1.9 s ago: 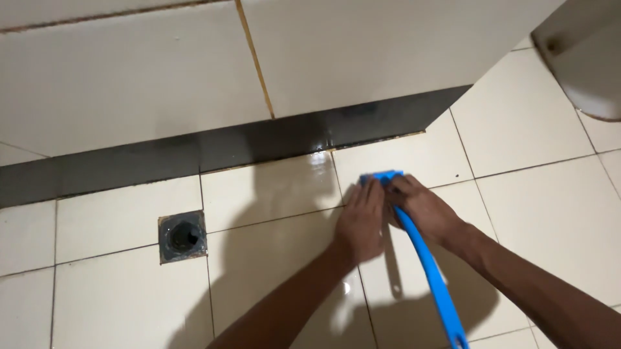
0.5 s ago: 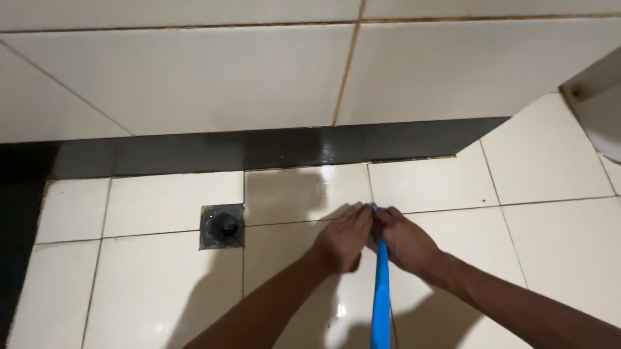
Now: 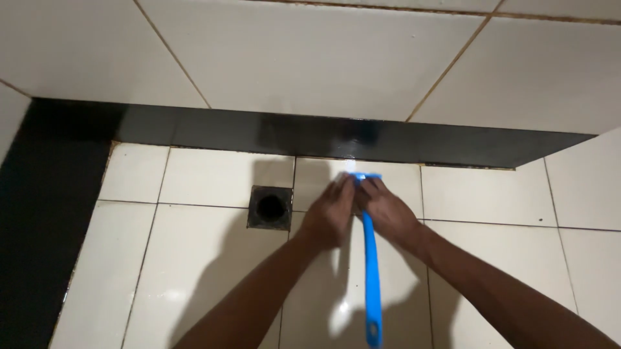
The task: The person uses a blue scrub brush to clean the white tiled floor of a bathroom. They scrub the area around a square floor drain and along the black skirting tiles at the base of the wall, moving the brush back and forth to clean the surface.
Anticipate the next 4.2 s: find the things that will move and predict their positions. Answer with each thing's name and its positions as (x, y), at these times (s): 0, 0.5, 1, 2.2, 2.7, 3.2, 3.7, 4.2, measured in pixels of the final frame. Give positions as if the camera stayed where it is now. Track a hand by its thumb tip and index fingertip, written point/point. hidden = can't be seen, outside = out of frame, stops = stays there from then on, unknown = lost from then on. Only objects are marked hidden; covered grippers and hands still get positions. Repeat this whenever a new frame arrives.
blue long-handled scrub brush: (371, 247) (353, 286) (339, 247) (337, 293) (344, 263) (348, 285) (327, 326) (311, 276)
left hand: (349, 212)/(351, 181) (318, 281)/(325, 233) (320, 236)/(326, 192) (306, 286)/(308, 247) (324, 240)/(327, 208) (314, 268)/(320, 232) (296, 333)/(299, 274) (300, 260)/(294, 215)
right hand: (361, 212)/(354, 196) (347, 255)/(338, 240) (334, 215)/(330, 209) (337, 264)/(332, 263) (335, 227)/(336, 222) (342, 253)/(335, 248) (327, 309)/(308, 286) (311, 240)/(301, 225)

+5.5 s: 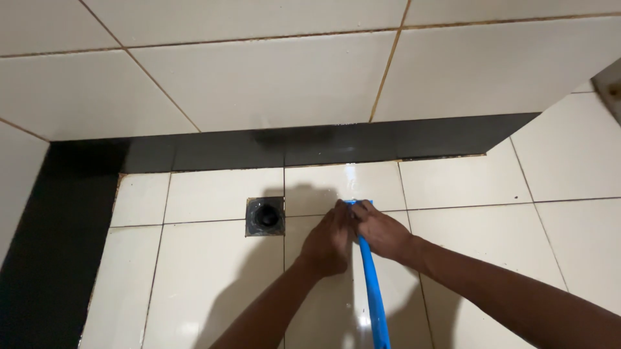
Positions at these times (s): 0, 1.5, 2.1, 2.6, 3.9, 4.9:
blue long-handled scrub brush: (370, 269) (378, 289) (377, 275) (384, 253) (399, 264) (409, 259)
left hand: (341, 250)/(350, 211) (360, 282)/(353, 231) (371, 256)/(360, 224) (385, 218)/(381, 196) (395, 252)/(384, 209) (388, 232)/(387, 208)
right hand: (364, 239)/(363, 236) (369, 255)/(369, 247) (366, 239)/(364, 227) (385, 217)/(379, 203) (394, 251)/(382, 202) (398, 228)/(391, 195)

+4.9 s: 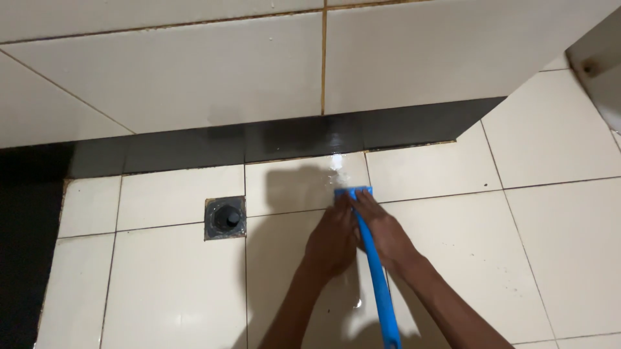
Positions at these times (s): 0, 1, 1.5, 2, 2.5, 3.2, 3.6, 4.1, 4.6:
blue long-handled scrub brush: (373, 257) (374, 274) (375, 278) (376, 253) (380, 260) (378, 257) (379, 292) (378, 271) (385, 254)
left hand: (352, 229)/(351, 205) (367, 254)/(351, 223) (365, 252)/(355, 222) (365, 220)/(354, 197) (370, 233)/(361, 215) (366, 230)/(358, 216) (369, 267)/(359, 235) (366, 242)/(360, 224) (371, 219)/(366, 201)
right hand: (361, 226)/(353, 191) (362, 245)/(356, 221) (365, 247)/(358, 222) (363, 220)/(358, 190) (367, 227)/(362, 198) (366, 222)/(358, 192) (368, 258)/(356, 225) (368, 236)/(358, 203) (370, 223)/(364, 187)

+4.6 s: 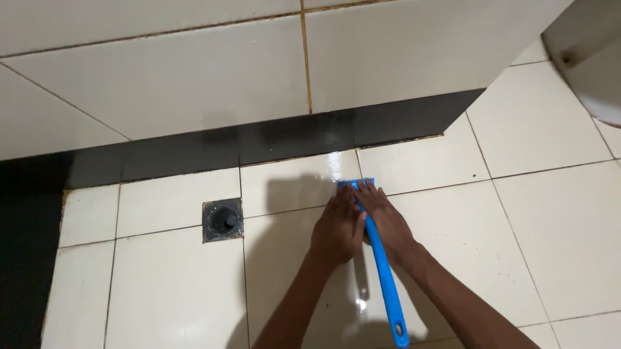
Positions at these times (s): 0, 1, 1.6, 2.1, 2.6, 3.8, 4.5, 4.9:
blue long-handled scrub brush: (378, 251) (392, 280) (399, 285) (406, 266) (417, 256) (426, 267) (398, 257) (391, 295)
left hand: (363, 217)/(358, 200) (383, 257)/(370, 225) (389, 260)/(376, 230) (392, 231)/(384, 212) (404, 225)/(397, 202) (413, 232)/(404, 206) (385, 223)/(378, 197) (380, 272)/(372, 241)
right hand: (363, 221)/(355, 187) (379, 250)/(374, 221) (388, 255)/(382, 225) (389, 232)/(385, 201) (403, 225)/(399, 193) (410, 228)/(409, 200) (389, 219)/(382, 190) (384, 263)/(374, 232)

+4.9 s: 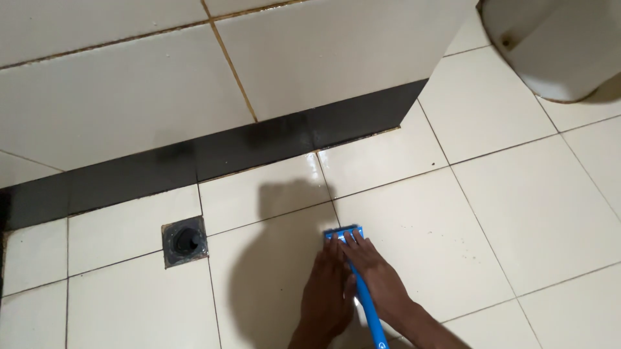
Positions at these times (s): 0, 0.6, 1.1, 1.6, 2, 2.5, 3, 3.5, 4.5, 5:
blue long-handled scrub brush: (366, 298) (356, 301) (350, 287) (360, 266) (377, 299) (396, 296) (417, 272) (430, 248) (416, 300) (407, 275)
left hand: (353, 276)/(344, 245) (343, 279)/(340, 250) (334, 266)/(328, 242) (340, 233)/(330, 210) (364, 281)/(349, 249) (382, 273)/(368, 241) (401, 238)/(388, 211) (412, 211)/(398, 185) (403, 274)/(388, 246) (389, 243)/(378, 217)
right hand: (356, 266)/(344, 236) (351, 271)/(331, 239) (330, 253)/(322, 229) (337, 237)/(331, 203) (365, 275)/(352, 244) (380, 271)/(370, 237) (399, 238)/(393, 207) (408, 213)/(405, 185) (400, 268)/(392, 238) (390, 245)/(382, 212)

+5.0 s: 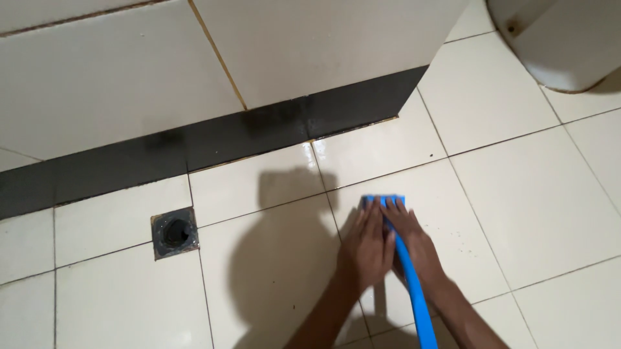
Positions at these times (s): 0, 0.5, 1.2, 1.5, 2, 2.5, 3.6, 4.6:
blue long-handled scrub brush: (408, 268) (402, 251) (398, 257) (405, 247) (404, 254) (406, 247) (393, 274) (391, 265)
left hand: (392, 235)/(381, 208) (381, 213)/(370, 190) (384, 224)/(371, 193) (385, 218)/(370, 189) (386, 224)/(375, 199) (386, 215)/(372, 189) (377, 251)/(364, 222) (373, 235)/(363, 212)
right hand: (393, 237)/(385, 203) (377, 220)/(373, 186) (379, 217)/(379, 193) (381, 212)/(382, 192) (382, 219)/(381, 193) (381, 215)/(376, 187) (375, 243)/(369, 221) (374, 235)/(368, 208)

